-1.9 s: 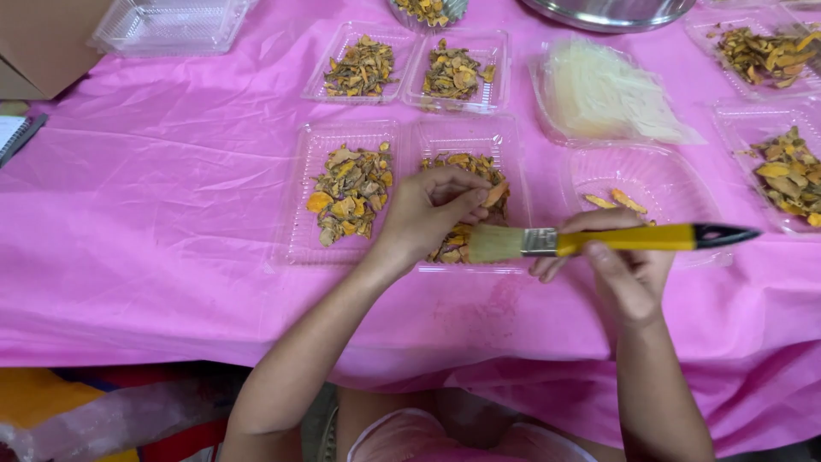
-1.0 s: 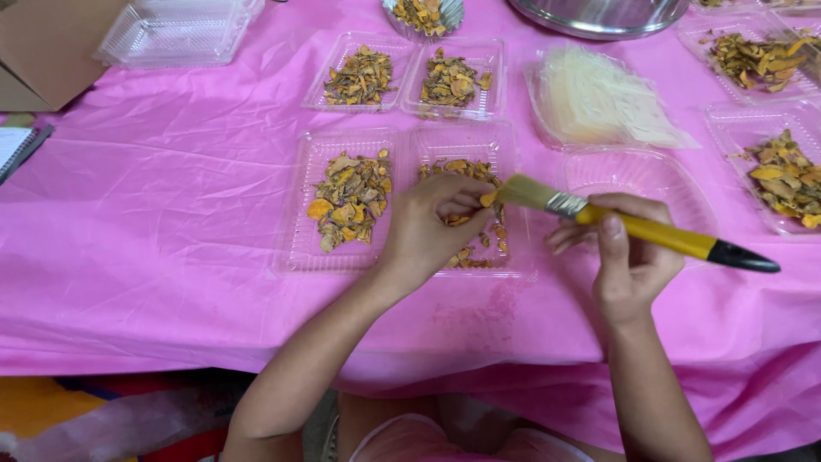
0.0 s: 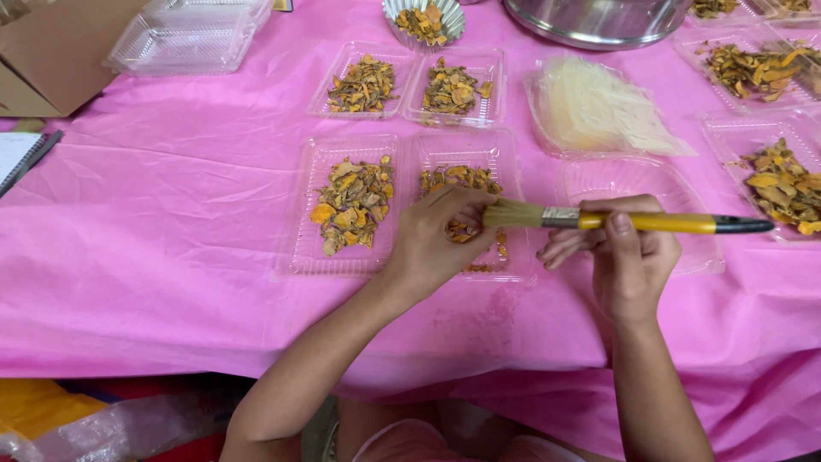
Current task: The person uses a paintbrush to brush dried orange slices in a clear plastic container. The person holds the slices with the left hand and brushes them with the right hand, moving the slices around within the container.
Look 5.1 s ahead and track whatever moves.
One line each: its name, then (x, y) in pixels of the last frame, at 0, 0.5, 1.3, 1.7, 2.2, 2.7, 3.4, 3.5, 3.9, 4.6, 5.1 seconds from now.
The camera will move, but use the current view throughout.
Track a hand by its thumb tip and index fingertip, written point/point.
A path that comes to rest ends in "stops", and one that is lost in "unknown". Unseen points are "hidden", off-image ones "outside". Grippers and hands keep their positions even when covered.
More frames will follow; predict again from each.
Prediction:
yellow-handled paintbrush: (621, 221) (619, 217) (633, 228) (623, 218) (628, 220) (623, 235) (629, 224) (635, 224) (630, 227) (652, 241) (644, 222)
dried orange slice: (488, 212) (492, 213) (492, 216) (494, 218) (496, 221) (492, 222) (497, 229) (493, 225) (498, 228) stops
left hand: (491, 223)/(494, 200) (492, 222)/(496, 207) (492, 225)/(493, 210) (490, 234)/(498, 217) (496, 228)/(496, 216) (493, 236)/(494, 218) (498, 236)/(497, 223) stops
right hand: (613, 217)/(593, 209) (613, 205)/(596, 202) (639, 222)/(604, 226) (615, 208)/(592, 211) (615, 208)/(606, 203) (619, 231)/(595, 229) (618, 211)/(601, 210) (624, 212)/(607, 211) (614, 212)/(603, 209) (657, 232)/(623, 234) (628, 210)/(604, 211)

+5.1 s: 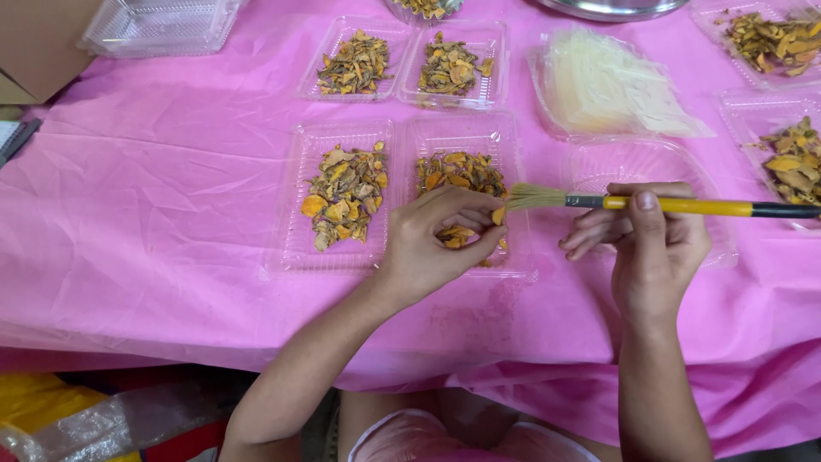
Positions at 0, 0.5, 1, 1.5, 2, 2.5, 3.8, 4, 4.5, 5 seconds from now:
yellow-handled paintbrush: (658, 204) (653, 216) (621, 217) (644, 218) (642, 205) (654, 204) (642, 212) (637, 220) (638, 218) (638, 210)
right hand: (641, 192)/(615, 193) (656, 210)/(624, 210) (612, 213)/(587, 207) (635, 210)/(615, 205) (625, 195)/(607, 196) (640, 196)/(619, 191) (619, 204)/(613, 200) (625, 222)/(607, 205) (633, 220)/(608, 210) (626, 211)/(605, 198)

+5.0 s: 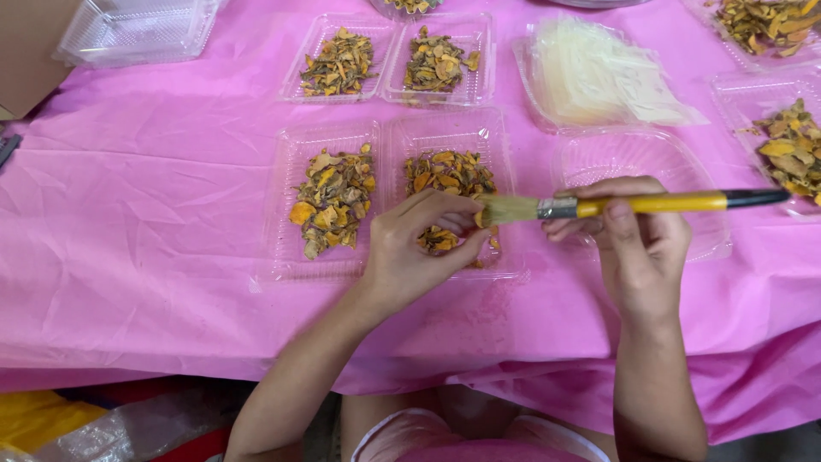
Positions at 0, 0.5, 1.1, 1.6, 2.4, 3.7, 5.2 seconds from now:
yellow-handled paintbrush: (625, 205) (632, 190) (643, 209) (625, 199) (625, 210) (808, 207) (653, 193)
dried orange slice: (480, 218) (490, 212) (477, 197) (479, 197) (477, 196) (588, 189) hidden
left hand: (485, 229)/(481, 211) (479, 209)/(473, 209) (468, 198)/(464, 205) (469, 200)/(467, 210) (468, 199)/(464, 215) (576, 185)/(560, 204) (440, 193)/(445, 177)
right hand: (612, 207)/(592, 193) (622, 190)/(600, 182) (631, 209)/(612, 189) (606, 192)/(594, 181) (604, 206)/(597, 186) outside/(788, 179) (639, 178)/(621, 177)

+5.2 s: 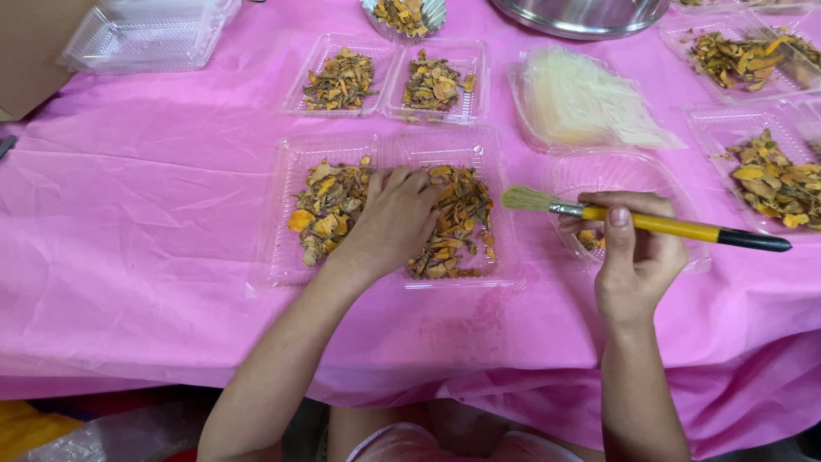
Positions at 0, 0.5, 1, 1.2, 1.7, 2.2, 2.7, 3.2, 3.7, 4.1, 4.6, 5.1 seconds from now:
yellow-handled paintbrush: (634, 219) (633, 224) (633, 223) (632, 223) (618, 243) (606, 229) (602, 229) (597, 237) (608, 241) (605, 226) (605, 237) (605, 222)
dried orange slice: hidden hidden hidden (423, 203) (478, 211) (480, 211) (475, 217) (476, 215) (460, 201) (471, 195) stops
left hand: (435, 212)/(440, 197) (433, 218)/(435, 212) (431, 210)/(440, 199) (436, 201)/(446, 193) (464, 217)/(464, 206) (468, 222)/(466, 217) (469, 223)/(465, 221) (474, 220)/(481, 197) (468, 206)/(473, 196) (463, 204)/(472, 185) (468, 206)/(470, 194) (469, 204)/(465, 198)
right hand: (621, 206)/(605, 203) (623, 211)/(603, 206) (623, 210)/(602, 204) (623, 213)/(600, 207) (608, 238)/(591, 225) (584, 219)/(587, 208) (577, 219)/(572, 212) (571, 230)/(569, 218) (589, 240)/(577, 222) (591, 219)/(582, 208) (597, 240)/(582, 219) (591, 216)/(587, 197)

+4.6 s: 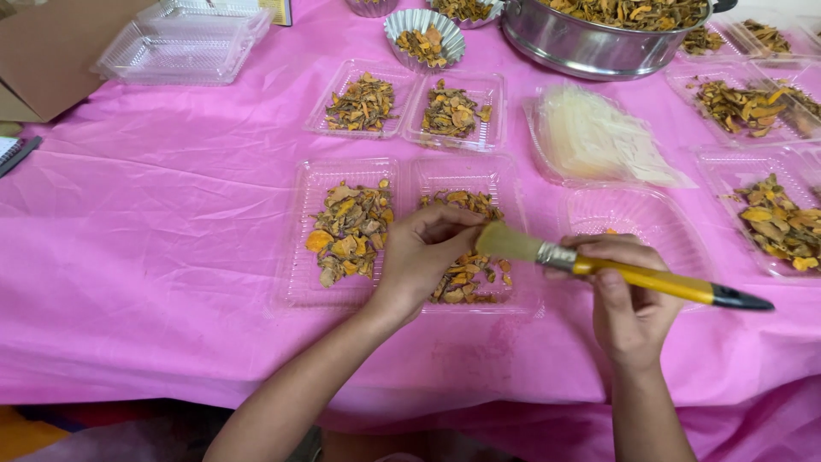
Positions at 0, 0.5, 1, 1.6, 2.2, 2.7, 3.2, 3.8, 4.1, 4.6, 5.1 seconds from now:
yellow-handled paintbrush: (614, 271) (614, 255) (611, 252) (610, 246) (615, 253) (618, 265) (627, 261) (625, 244) (611, 259) (604, 277) (611, 242)
right hand: (606, 272)/(591, 251) (600, 249)/(597, 231) (592, 243)/(586, 236) (594, 241)/(590, 226) (597, 248)/(588, 234) (600, 262)/(589, 244) (613, 257)/(600, 241) (607, 237)/(604, 225) (597, 255)/(587, 239) (583, 275)/(571, 256) (592, 232)/(586, 225)

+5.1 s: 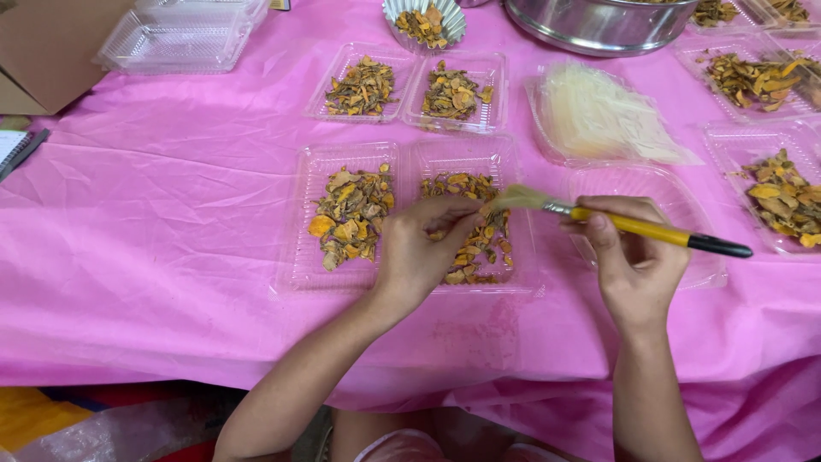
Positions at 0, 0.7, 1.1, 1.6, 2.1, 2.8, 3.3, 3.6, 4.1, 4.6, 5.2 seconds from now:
yellow-handled paintbrush: (614, 222) (617, 235) (613, 228) (617, 236) (613, 237) (619, 217) (619, 233) (618, 238) outside outside (770, 239)
dried orange slice: (488, 208) (487, 212) (487, 211) hidden hidden (495, 211) (497, 214) (497, 216) (559, 206) hidden hidden
left hand: (477, 216)/(482, 206) (480, 219)/(485, 206) (481, 220)/(486, 209) (476, 224)/(487, 208) (478, 228)/(490, 208) (481, 223)/(488, 208) (476, 228)/(486, 207) (490, 226)/(491, 210) (566, 210)/(559, 202) (633, 208)/(626, 225) (460, 248)/(477, 221)
right hand: (595, 212)/(589, 205) (601, 227)/(590, 212) (595, 221)/(591, 208) (600, 234)/(586, 224) (597, 237)/(578, 222) (602, 209)/(598, 199) (603, 233)/(587, 218) (612, 244)/(585, 227) outside outside (768, 226)/(734, 220)

